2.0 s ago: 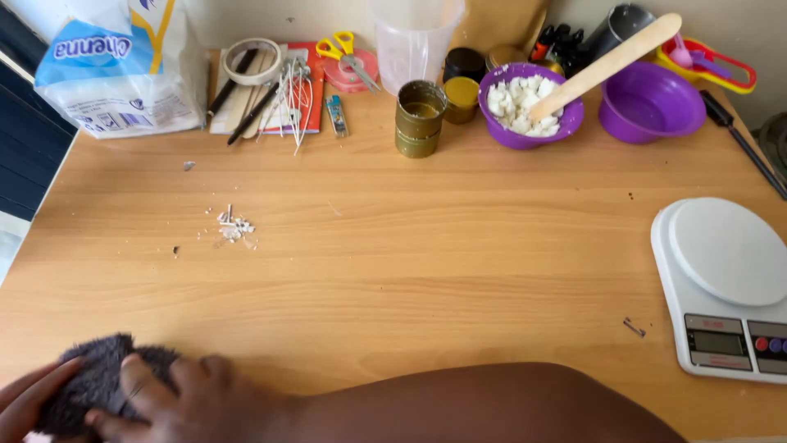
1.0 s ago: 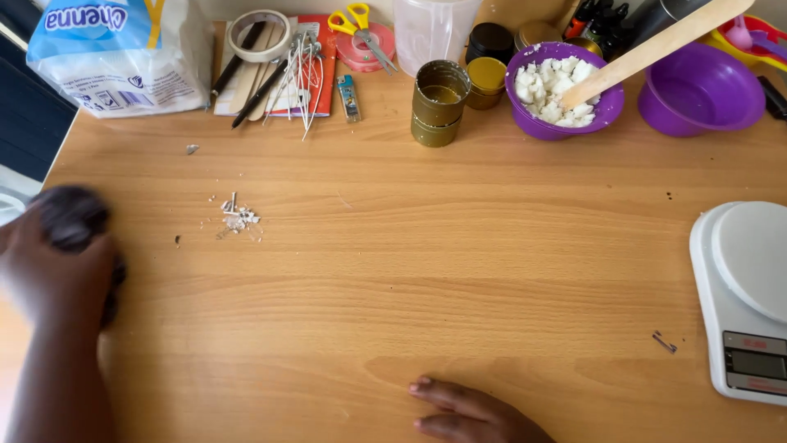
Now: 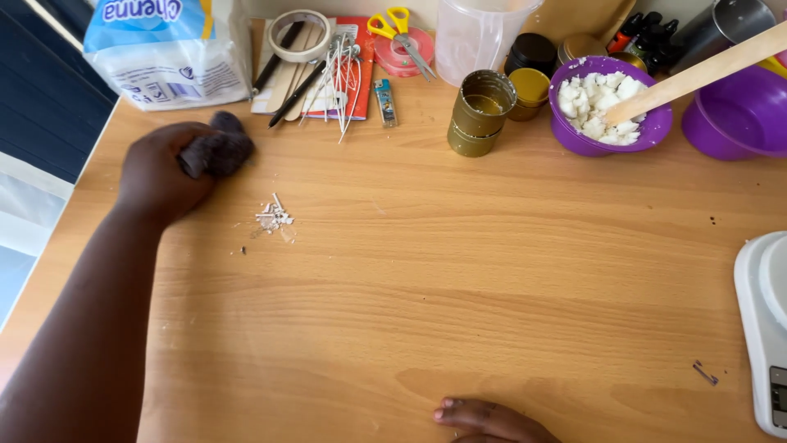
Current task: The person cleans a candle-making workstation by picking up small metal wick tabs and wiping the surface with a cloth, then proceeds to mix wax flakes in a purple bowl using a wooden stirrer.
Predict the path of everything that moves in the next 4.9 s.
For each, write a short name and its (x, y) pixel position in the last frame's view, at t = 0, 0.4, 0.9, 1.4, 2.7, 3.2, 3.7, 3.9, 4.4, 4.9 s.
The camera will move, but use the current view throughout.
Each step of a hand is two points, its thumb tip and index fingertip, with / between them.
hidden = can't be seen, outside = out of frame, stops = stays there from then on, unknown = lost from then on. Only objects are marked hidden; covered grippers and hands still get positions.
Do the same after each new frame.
dark grey cloth: (216, 150) (232, 185) (224, 170) (230, 209) (225, 190) (216, 173) (225, 186) (165, 169) (228, 221) (215, 167)
pile of wick and wax scraps: (274, 218) (274, 218) (274, 218) (262, 240) (288, 252) stops
left hand: (208, 174)/(218, 136) (221, 217)/(231, 171) (239, 190)/(211, 128) (230, 233)/(237, 218) (222, 214)/(216, 201) (215, 202)/(196, 200) (211, 221)/(213, 206) (166, 191)/(164, 173) (228, 252)/(217, 255) (222, 199)/(216, 186)
right hand: outside/(442, 412) (460, 436)/(443, 423) (267, 184)/(219, 138) (270, 228)/(250, 191) (276, 198)/(243, 176) (254, 171)/(214, 154) (286, 196)/(244, 170) (231, 174)/(172, 144) (271, 200)/(225, 193) (283, 168)/(238, 141)

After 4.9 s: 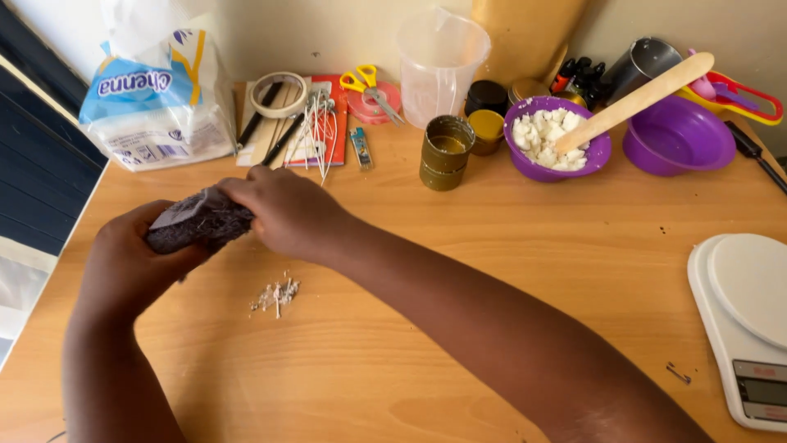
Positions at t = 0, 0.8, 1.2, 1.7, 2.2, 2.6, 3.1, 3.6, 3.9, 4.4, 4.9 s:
dark grey cloth: (200, 223) (255, 253) (194, 211) (56, 344) (240, 290) (254, 235) (393, 214) (294, 249) (248, 244) (242, 248) (264, 301)
pile of wick and wax scraps: (277, 295) (277, 295) (277, 295) (277, 295) (277, 295) (277, 295) (277, 295) (277, 295) (277, 295) (277, 295) (298, 325)
left hand: (208, 252)/(202, 240) (232, 267)/(248, 246) (150, 235)/(146, 165) (66, 254)/(75, 219) (115, 245)/(143, 218) (127, 236)/(150, 213) (123, 235)/(151, 216) (125, 223)/(150, 217) (264, 252)/(253, 204) (257, 263)/(258, 225) (281, 309)/(259, 304)
right hand: (265, 218)/(222, 197) (290, 275)/(267, 228) (235, 228)/(208, 193) (146, 263)/(107, 263) (285, 270)/(245, 262) (294, 249)/(270, 221) (422, 229)/(410, 198) (329, 289)/(323, 251) (291, 279)/(274, 248) (278, 255)/(248, 231) (308, 286)/(266, 287)

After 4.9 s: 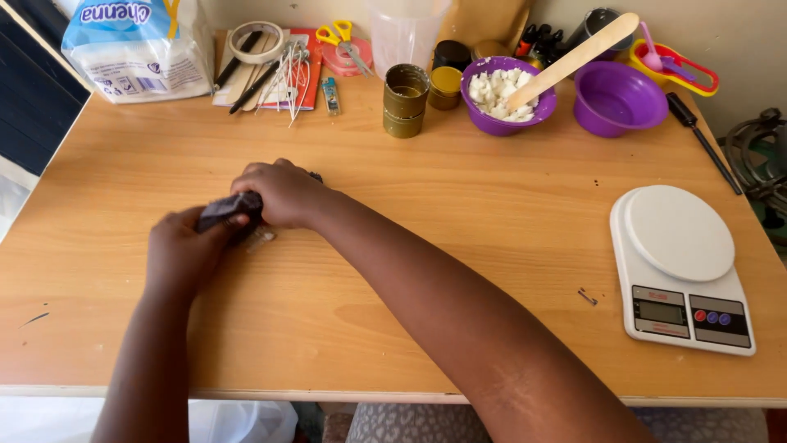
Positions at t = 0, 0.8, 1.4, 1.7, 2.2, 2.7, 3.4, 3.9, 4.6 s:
dark grey cloth: (230, 213) (207, 213) (314, 274) (361, 272) (387, 191) (395, 189) (403, 189) (379, 164) (339, 180)
pile of wick and wax scraps: (261, 237) (288, 242) (344, 273) (389, 292) stops
left hand: (244, 220)/(226, 218) (200, 232)/(191, 242) (311, 288)/(294, 296) (354, 289)/(336, 297) (360, 181)/(350, 160) (359, 188)/(366, 164) (382, 221)/(403, 172) (365, 172)/(398, 142) (336, 206)/(346, 163)
right hand: (271, 204)/(232, 201) (232, 199)/(213, 209) (342, 265)/(310, 269) (401, 251)/(348, 254) (395, 193)/(381, 162) (399, 185)/(390, 138) (424, 229)/(411, 179) (381, 183)/(389, 154) (361, 193)/(348, 166)

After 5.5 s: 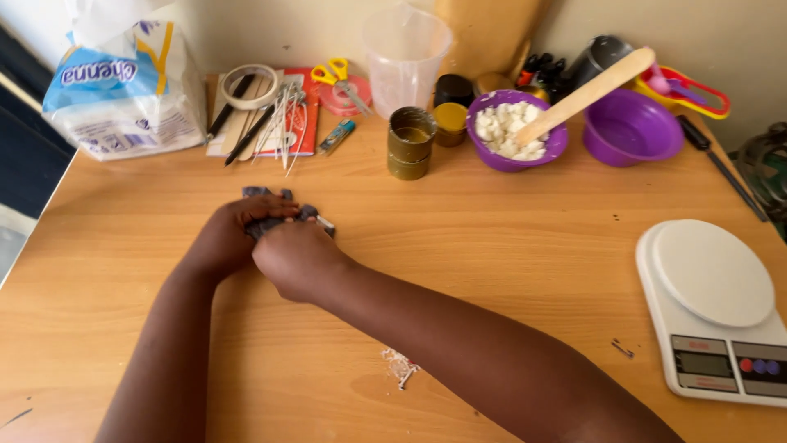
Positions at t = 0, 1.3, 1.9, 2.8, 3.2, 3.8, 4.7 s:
dark grey cloth: (277, 215) (316, 213) (309, 215) (340, 202) (292, 219) (339, 265) (171, 234)
left hand: (284, 235)/(297, 212) (328, 230)/(343, 204) (323, 230)/(332, 201) (361, 222)/(366, 194) (299, 239)/(310, 204) (332, 293)/(339, 273) (162, 260)/(172, 231)
right hand: (279, 260)/(281, 254) (336, 223)/(344, 229) (339, 218)/(337, 219) (353, 220)/(354, 215) (302, 209)/(308, 226) (338, 294)/(335, 295) (180, 255)/(189, 231)

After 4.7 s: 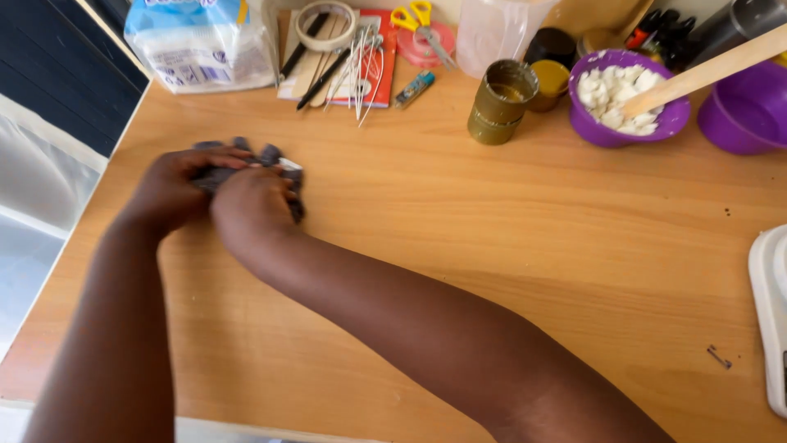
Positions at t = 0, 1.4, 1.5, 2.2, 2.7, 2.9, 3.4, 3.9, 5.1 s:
dark grey cloth: (240, 172) (350, 197) (332, 182) (235, 158) (330, 230) (412, 217) (418, 200) (244, 166) (472, 312)
left hand: (232, 197)/(244, 168) (352, 224)/(354, 203) (340, 206)/(346, 183) (226, 180)/(237, 150) (327, 255)/(324, 228) (403, 237)/(404, 209) (420, 226)/(433, 202) (240, 191)/(249, 165) (488, 346)/(463, 309)
right hand: (246, 196)/(254, 172) (360, 230)/(358, 226) (351, 215)/(352, 213) (251, 153)/(255, 170) (365, 211)/(324, 215) (459, 211)/(417, 206) (426, 246)/(423, 240) (268, 166)/(281, 172) (512, 301)/(459, 285)

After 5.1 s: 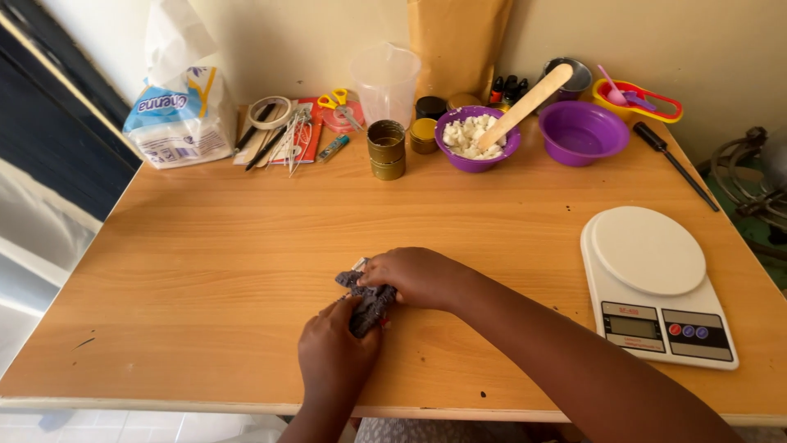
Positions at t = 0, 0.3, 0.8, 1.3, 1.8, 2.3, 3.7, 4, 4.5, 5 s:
dark grey cloth: (368, 303) (399, 313) (349, 253) (217, 250) (297, 292) (384, 243) (433, 338) (436, 302) (330, 242) (294, 314)
pile of wick and wax scraps: (385, 322) (385, 322) (385, 322) (385, 322) (385, 322) (385, 322) (452, 356) (445, 361) stops
left hand: (376, 325)/(357, 300) (397, 321)/(395, 303) (336, 261)/(357, 246) (206, 273)/(226, 248) (293, 317)/(291, 290) (370, 251)/(393, 235) (430, 369)/(426, 341) (408, 318)/(418, 301) (294, 248)/(333, 233) (285, 354)/(284, 325)
right hand: (404, 294)/(360, 285) (437, 310)/(409, 296) (370, 272)/(369, 267) (247, 263)/(244, 256) (320, 277)/(294, 284) (393, 259)/(395, 250) (462, 333)/(423, 325) (461, 307)/(433, 294) (326, 275)/(332, 252) (320, 297)/(285, 303)

